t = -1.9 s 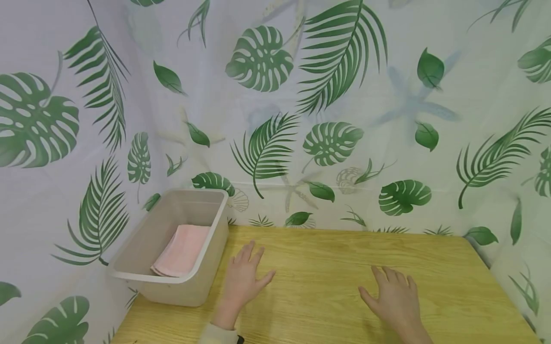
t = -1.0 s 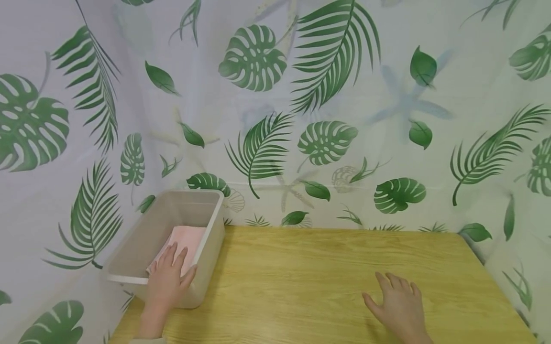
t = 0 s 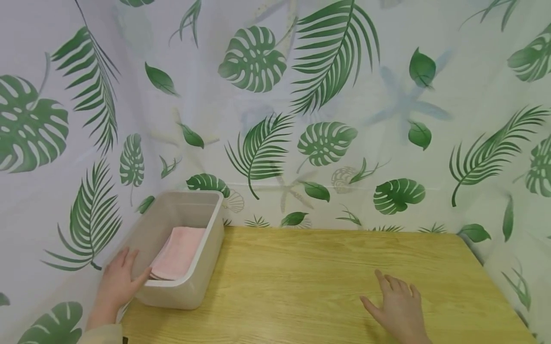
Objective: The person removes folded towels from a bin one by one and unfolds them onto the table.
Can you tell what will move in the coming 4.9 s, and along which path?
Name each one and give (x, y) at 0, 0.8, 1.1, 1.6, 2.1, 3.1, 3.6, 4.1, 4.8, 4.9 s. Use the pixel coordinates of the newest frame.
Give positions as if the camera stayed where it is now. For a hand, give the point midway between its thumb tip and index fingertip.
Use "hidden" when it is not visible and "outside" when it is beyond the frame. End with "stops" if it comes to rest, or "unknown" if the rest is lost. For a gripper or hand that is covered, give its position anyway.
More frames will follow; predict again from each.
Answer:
white plastic bin: (167, 249) (168, 250) (176, 253) (196, 253) (200, 254) (224, 253) (252, 254) (281, 257) (323, 263) (323, 264)
pink towel: (178, 253) (179, 254) (185, 256) (202, 257) (205, 259) (229, 258) (255, 259) (280, 263) (315, 270) (315, 271)
left hand: (164, 251) (161, 254) (168, 257) (185, 257) (180, 257) (207, 260) (236, 263) (265, 268) (306, 279) (306, 278)
right hand: (368, 275) (369, 273) (364, 272) (358, 272) (358, 275) (361, 269) (365, 259) (364, 246) (365, 221) (364, 221)

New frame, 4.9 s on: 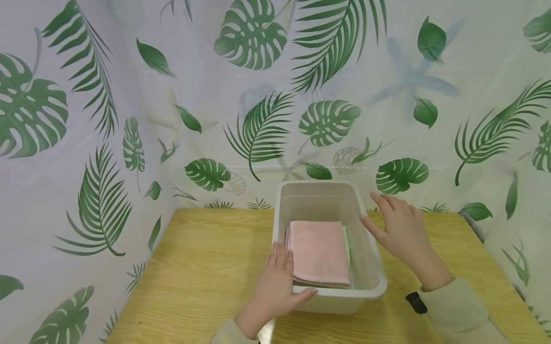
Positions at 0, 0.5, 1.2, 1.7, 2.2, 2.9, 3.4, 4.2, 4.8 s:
white plastic bin: (325, 247) (326, 246) (334, 250) (345, 259) (357, 264) stops
pink towel: (318, 253) (318, 253) (325, 258) (336, 266) (341, 278) stops
left hand: (309, 260) (295, 246) (303, 253) (318, 267) (326, 275) (327, 275) unknown
right hand: (367, 203) (365, 196) (348, 179) (323, 203) (318, 231) (319, 240) stops

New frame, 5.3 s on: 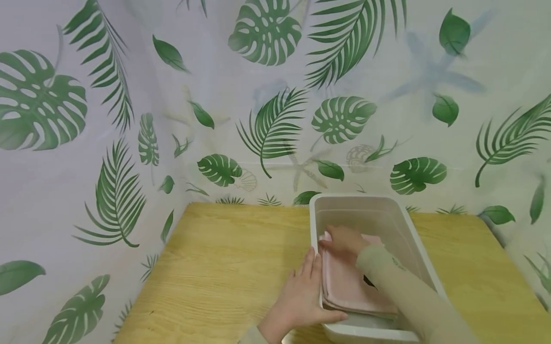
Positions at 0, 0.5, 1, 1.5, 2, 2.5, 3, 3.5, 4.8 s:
white plastic bin: (372, 266) (369, 267) (369, 267) (368, 266) (369, 266) (368, 265) (363, 263) (348, 261) (259, 249)
pink towel: (356, 274) (356, 266) (356, 257) (357, 241) (364, 234) (378, 221) (403, 211) (436, 217) (411, 269)
left hand: (336, 272) (337, 270) (337, 269) (353, 287) (352, 286) (347, 282) (340, 279) (326, 278) (241, 268)
right hand: (327, 229) (329, 224) (333, 222) (338, 217) (350, 207) (371, 188) (410, 167) (446, 170) (406, 232)

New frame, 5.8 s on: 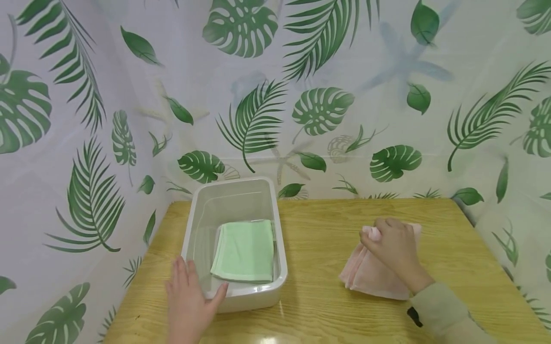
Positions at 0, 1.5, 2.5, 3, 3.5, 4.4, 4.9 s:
white plastic bin: (234, 244) (210, 242) (197, 239) (191, 236) (191, 236) (189, 235) (177, 229)
pink towel: (381, 262) (365, 261) stops
left hand: (223, 264) (201, 261) (185, 254) (179, 249) (181, 253) (196, 253) (183, 245)
right hand: (369, 228) (349, 226) (344, 236) (342, 237) (351, 245) (351, 257) (350, 258)

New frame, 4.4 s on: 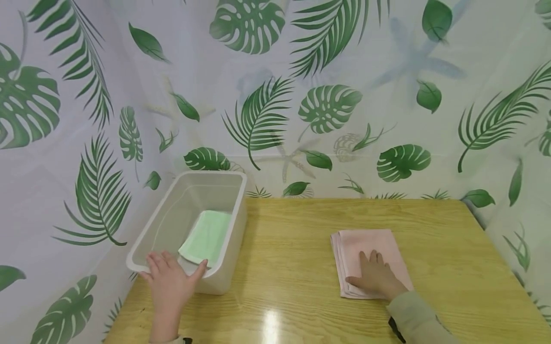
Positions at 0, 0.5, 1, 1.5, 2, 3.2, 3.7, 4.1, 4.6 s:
white plastic bin: (194, 231) (182, 225) (175, 219) stops
pink towel: (370, 263) (370, 263) (370, 263) (371, 262) (372, 262) (344, 268) (333, 270) (327, 267) (334, 267)
left hand: (201, 249) (187, 241) (181, 233) (181, 232) (210, 229) (317, 266) (317, 270) (306, 268) (294, 265)
right hand: (355, 257) (354, 258) (353, 258) (354, 262) (355, 263) (334, 256) (335, 254) (365, 245) (393, 250)

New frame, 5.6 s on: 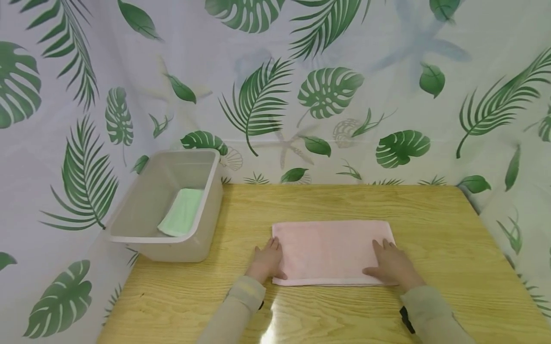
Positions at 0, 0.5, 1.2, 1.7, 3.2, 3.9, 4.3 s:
pink towel: (334, 252) (336, 256) (336, 265) (337, 265) (338, 274) (339, 269) (338, 259)
left hand: (291, 252) (291, 255) (295, 266) (299, 277) (295, 273) (296, 225) (290, 214)
right hand: (370, 248) (370, 256) (372, 273) (376, 278) (386, 271) (387, 236) (380, 217)

